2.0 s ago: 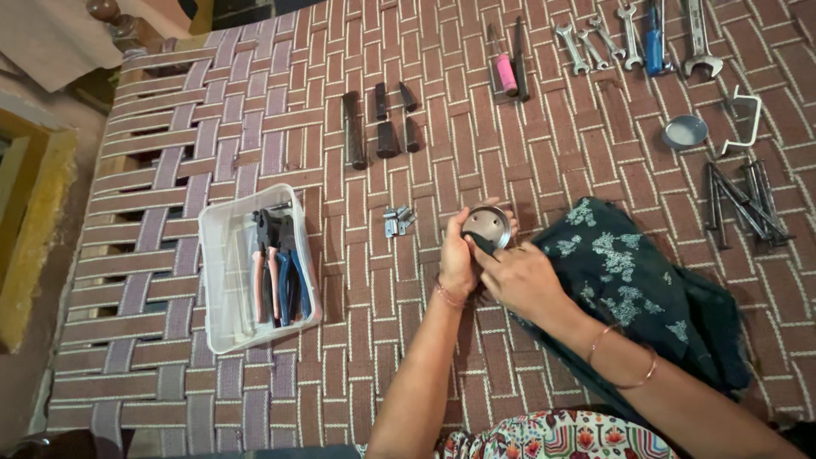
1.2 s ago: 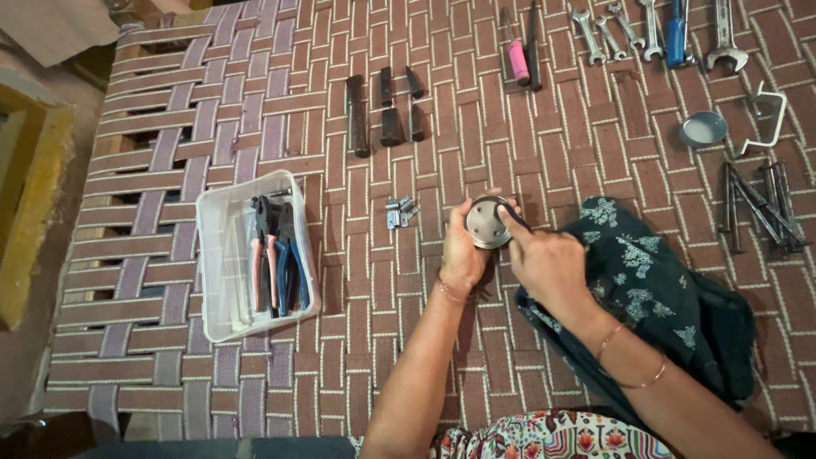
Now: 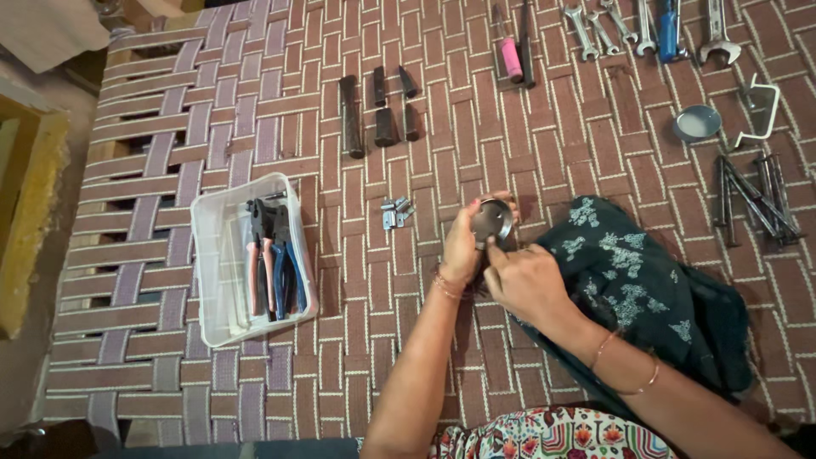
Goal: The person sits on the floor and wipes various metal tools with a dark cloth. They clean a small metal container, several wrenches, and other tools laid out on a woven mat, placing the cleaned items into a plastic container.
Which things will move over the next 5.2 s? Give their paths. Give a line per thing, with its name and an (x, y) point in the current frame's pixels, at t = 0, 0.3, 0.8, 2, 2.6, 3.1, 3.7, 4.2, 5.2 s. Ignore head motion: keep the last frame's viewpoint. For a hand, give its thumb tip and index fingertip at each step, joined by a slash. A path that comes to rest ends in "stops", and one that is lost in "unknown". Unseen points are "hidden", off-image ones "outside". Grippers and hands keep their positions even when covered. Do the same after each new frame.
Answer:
round metal lid with holes: (492, 222) (491, 219) (494, 224) (490, 222) (491, 224) (491, 226) (513, 211) (502, 205) (497, 202)
dark floral cloth: (634, 293) (635, 292) (634, 293) (637, 293) (632, 295) (633, 297) (642, 294) (639, 291) (625, 279)
left hand: (473, 202)/(506, 197) (474, 202)/(506, 198) (481, 201)/(511, 200) (474, 200)/(504, 200) (477, 204)/(497, 202) (481, 211)/(503, 206) (489, 205)/(497, 210) (495, 217)/(506, 202) (487, 206)/(498, 211)
right hand: (490, 265)/(488, 240) (504, 243)/(503, 210) (505, 255)/(509, 222) (505, 253)/(495, 224) (492, 269)/(495, 242) (497, 246)/(502, 211) (543, 204)/(550, 216) (519, 217)/(514, 189) (512, 228)/(501, 205)

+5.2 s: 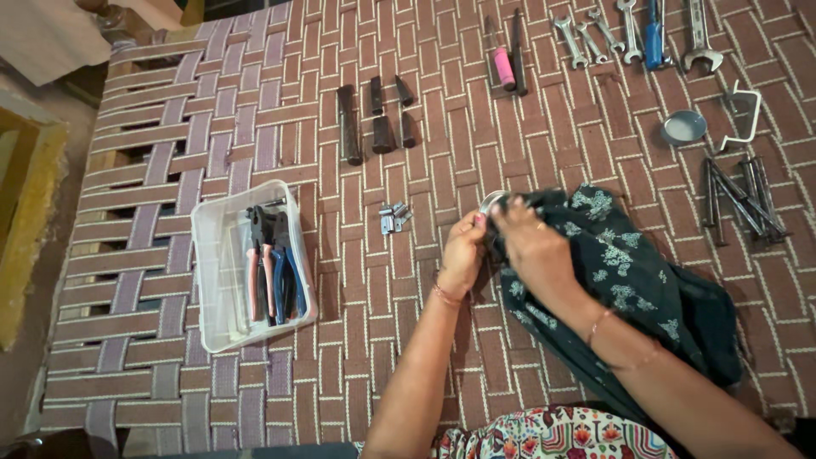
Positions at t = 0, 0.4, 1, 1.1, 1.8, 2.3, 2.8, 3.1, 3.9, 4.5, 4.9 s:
round metal lid with holes: (493, 207) (504, 204) (502, 213) (503, 213) (501, 207) (502, 208) (501, 209) (504, 208) (508, 219) (507, 228) (506, 229)
dark floral cloth: (618, 278) (618, 274) (625, 283) (625, 284) (625, 282) (626, 283) (626, 283) (628, 278) (629, 285) (628, 293) (608, 304)
left hand: (484, 211)/(494, 216) (494, 240)/(500, 213) (502, 239)/(508, 214) (500, 237)/(503, 210) (490, 237)/(504, 212) (498, 232)/(502, 210) (496, 233)/(502, 215) (492, 236)/(502, 212) (501, 234)/(505, 215) (505, 236)/(506, 218) (495, 230)/(501, 219)
right hand: (508, 231)/(497, 208) (504, 234)/(499, 207) (524, 213)/(520, 197) (527, 219)/(525, 204) (514, 234)/(511, 207) (509, 246)/(513, 215) (520, 225)/(523, 198) (508, 239)/(508, 208) (511, 216)/(525, 198) (520, 228)/(521, 213) (516, 240)/(522, 212)

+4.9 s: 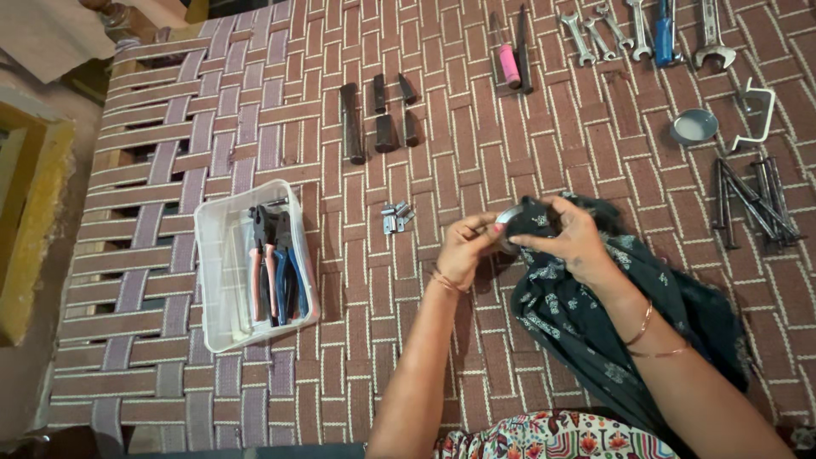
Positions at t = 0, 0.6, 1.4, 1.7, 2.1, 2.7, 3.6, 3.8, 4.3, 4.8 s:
round metal lid with holes: (509, 228) (508, 227) (506, 233) (507, 236) (503, 239) (490, 226) (509, 228) stops
dark floral cloth: (612, 306) (611, 308) (607, 307) (606, 309) (603, 309) (623, 286) (618, 304) (615, 303) stops
small metal fittings: (390, 221) (390, 221) (390, 221) (390, 221) (390, 221) (390, 221) (390, 221) (391, 219) (439, 211) (516, 222)
left hand: (498, 229)/(504, 218) (494, 225)/(498, 220) (492, 224)/(495, 221) (494, 226)/(499, 219) (494, 229)/(500, 222) (398, 225)/(373, 222) (439, 212)/(434, 206) (386, 229)/(384, 206) (444, 208)/(440, 201) (515, 226)/(519, 211)
right hand: (519, 240)/(526, 211) (518, 241)/(522, 212) (524, 246)/(519, 207) (523, 239)/(518, 210) (520, 243)/(521, 212) (517, 257)/(505, 236) (627, 176)/(635, 173) (626, 174)/(634, 174) (619, 177)/(628, 173) (610, 179)/(620, 170)

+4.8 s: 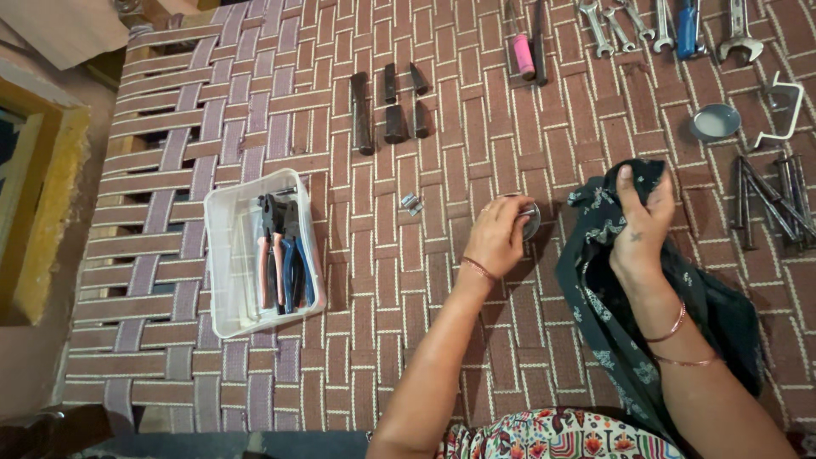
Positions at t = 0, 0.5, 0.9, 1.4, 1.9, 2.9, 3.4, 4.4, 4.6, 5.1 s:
round metal lid with holes: (528, 219) (528, 219) (528, 219) (528, 219) (528, 219) (484, 213) (321, 202) (252, 211) (257, 208) (256, 220)
dark floral cloth: (618, 296) (618, 296) (617, 297) (618, 295) (617, 297) (602, 271) (593, 257) stops
small metal fittings: (411, 204) (411, 204) (431, 202) (459, 200) (516, 216) hidden hidden hidden hidden hidden
left hand: (524, 217)/(527, 201) (513, 219)/(514, 198) (454, 199)/(444, 188) (454, 208)/(458, 196) (492, 222)/(519, 213) (511, 232)/(475, 177) (357, 206)/(307, 190) (265, 232)/(243, 192) (264, 232)/(238, 202) (274, 209)/(263, 189)
right hand: (624, 170)/(636, 161) (623, 171)/(631, 170) (625, 172)/(632, 173) (623, 172)/(629, 174) (621, 173)/(627, 175) (617, 175)/(628, 173) (601, 175)/(609, 168) (598, 179)/(611, 173) (600, 179)/(610, 172) (603, 178)/(609, 179)

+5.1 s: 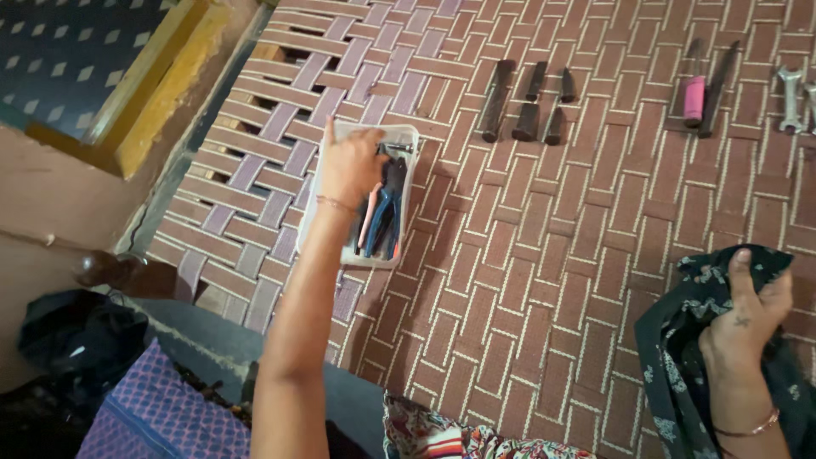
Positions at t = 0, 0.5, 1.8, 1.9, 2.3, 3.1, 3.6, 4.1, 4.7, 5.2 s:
dark floral cloth: (686, 338) (677, 350) (768, 402) (756, 403) (730, 402) (759, 413) (755, 393) (689, 384) (737, 422) (742, 408)
bunch of small silver wrenches: (801, 99) (801, 99) (801, 99) outside outside (772, 113) (627, 195) (528, 225) (530, 243) (530, 243)
left hand: (381, 159)/(379, 137) (564, 260)/(552, 216) (811, 144)/(810, 107) outside outside (756, 130)/(745, 115) (617, 215)/(603, 195) (529, 245)/(507, 221) outside outside
right hand: (739, 259)/(745, 263) (780, 275)/(750, 271) (701, 257)/(721, 250) (685, 259)/(705, 247) (650, 263)/(678, 249) (684, 261)/(709, 252) (728, 262)/(733, 266) (736, 270)/(738, 274) (676, 261)/(694, 253) (647, 276)/(661, 265)

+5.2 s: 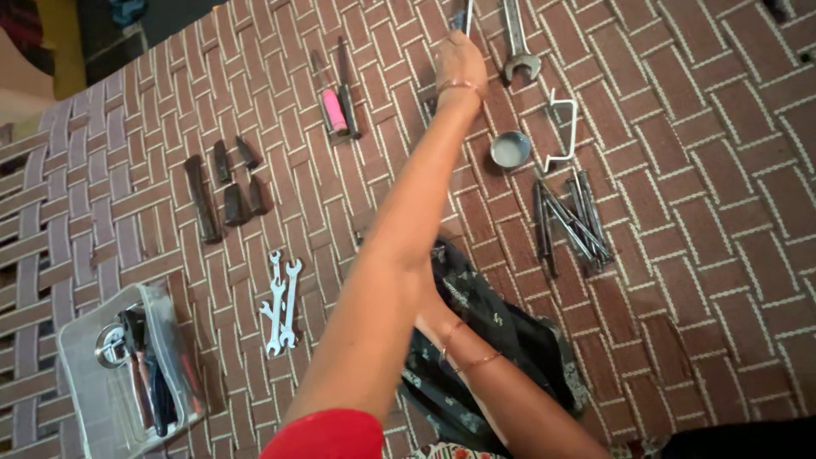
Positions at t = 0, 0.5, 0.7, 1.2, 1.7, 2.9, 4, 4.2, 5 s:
dark floral cloth: (497, 331) (463, 344) (445, 348) (462, 352) (500, 344) (476, 399) (572, 442) (540, 423) (510, 427)
blue-handled file and ring spanner: (464, 23) (250, 257) (238, 335) (237, 347) stops
large open-ended wrench: (515, 28) (515, 28) (515, 28) (515, 28) (515, 28) (370, 282) (369, 308) (371, 304) (361, 306)
left hand: (461, 37)/(456, 37) (269, 304)/(244, 284) (247, 371)/(229, 358) (267, 341)/(241, 323) (552, 95)/(535, 75) (368, 326)/(355, 292) (364, 355)/(344, 322) (367, 355)/(347, 323) (362, 342)/(358, 333)
right hand: (381, 276)/(387, 259) (357, 265)/(371, 257) (361, 265)/(377, 258) (367, 268)/(384, 256) (382, 268)/(386, 254) (395, 269)/(402, 256) (554, 302)/(538, 284) (399, 358)/(420, 326) (402, 355)/(392, 333)

